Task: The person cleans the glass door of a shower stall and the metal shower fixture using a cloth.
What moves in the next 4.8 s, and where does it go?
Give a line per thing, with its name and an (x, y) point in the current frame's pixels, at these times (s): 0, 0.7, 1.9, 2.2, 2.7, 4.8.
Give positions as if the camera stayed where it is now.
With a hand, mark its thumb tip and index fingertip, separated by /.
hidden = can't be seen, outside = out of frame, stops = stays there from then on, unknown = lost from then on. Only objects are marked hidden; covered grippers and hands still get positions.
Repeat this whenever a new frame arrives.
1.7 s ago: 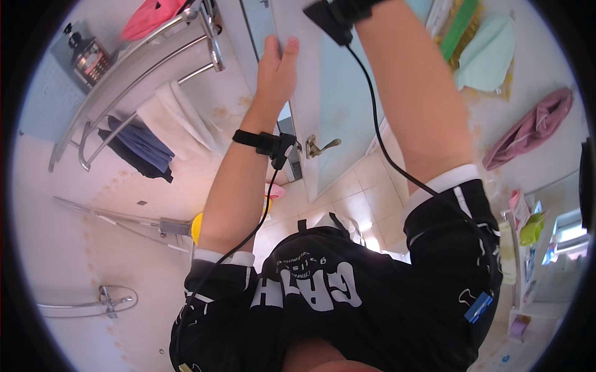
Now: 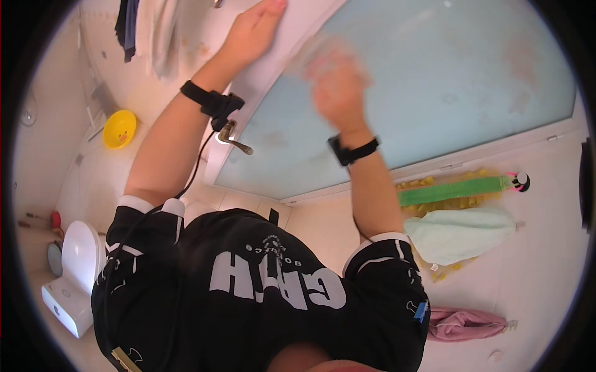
gray cleaning cloth: (321, 58) (405, 68) (315, 195) (257, 221) (335, 278) hidden
frosted glass door: (400, 102) (397, 54) (388, 171) (368, 218) (398, 202) (375, 122)
left hand: (276, 5)/(280, 16) (313, 45)/(289, 50) (277, 148)/(299, 135) (286, 199)/(303, 171) (255, 252)/(291, 235) (312, 130)/(313, 111)
right hand: (324, 77)/(321, 70) (395, 62)/(409, 69) (288, 202)/(307, 205) (239, 227)/(250, 229) (317, 279)/(331, 287) unknown

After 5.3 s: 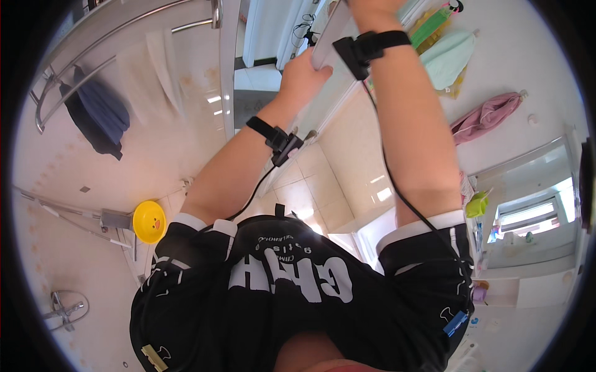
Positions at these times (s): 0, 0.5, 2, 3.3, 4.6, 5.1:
frosted glass door: (343, 60) (353, 79) hidden hidden hidden hidden
left hand: (334, 68)/(320, 58) (358, 88)/(347, 72) (119, 337)/(113, 330) unknown
right hand: outside outside (89, 240)/(90, 259) unknown

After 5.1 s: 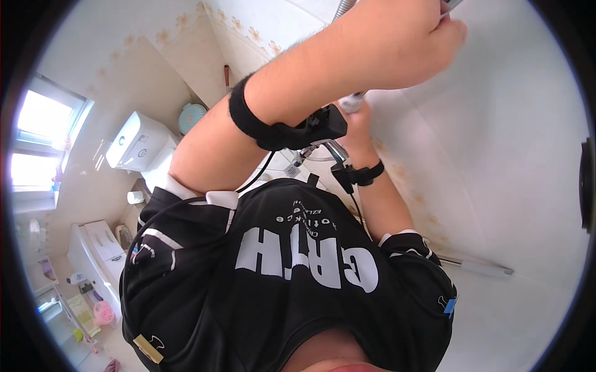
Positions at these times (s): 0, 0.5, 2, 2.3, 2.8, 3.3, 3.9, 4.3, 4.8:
gray cleaning cloth: hidden hidden (489, 18) hidden (479, 34) hidden hidden (497, 123) (499, 123)
left hand: (466, 23)/outside (425, 24)/(390, 44) (428, 96)/(409, 101) (426, 95)/(408, 99) (428, 99)/(412, 101) (422, 100)/(404, 102) (428, 107)/(415, 107) (427, 105)/(416, 104) (425, 98)/(414, 101)

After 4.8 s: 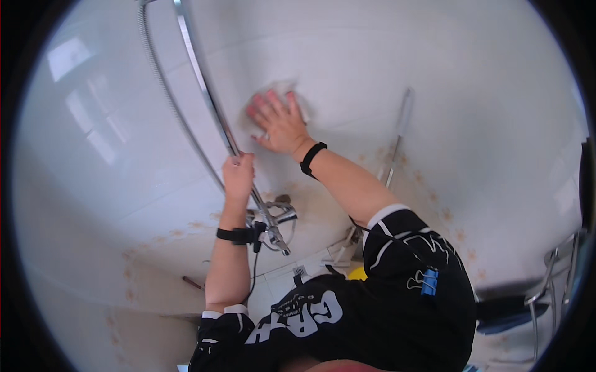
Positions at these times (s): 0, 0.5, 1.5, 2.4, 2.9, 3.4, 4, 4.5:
gray cleaning cloth: (275, 108) (298, 67) outside outside outside (304, 144) (267, 97) hidden
left hand: (250, 155)/(250, 163) (246, 154)/(242, 161) (250, 158)/(248, 166) (257, 157)/(254, 164) (259, 156)/(256, 162) (261, 155)/(257, 162) (254, 152)/(254, 154) (239, 159)/(236, 163)
right hand: (260, 127)/(257, 97) (279, 78)/(300, 57) outside outside outside (307, 157)/(287, 153) (259, 108)/(265, 77) (288, 89)/(294, 63)

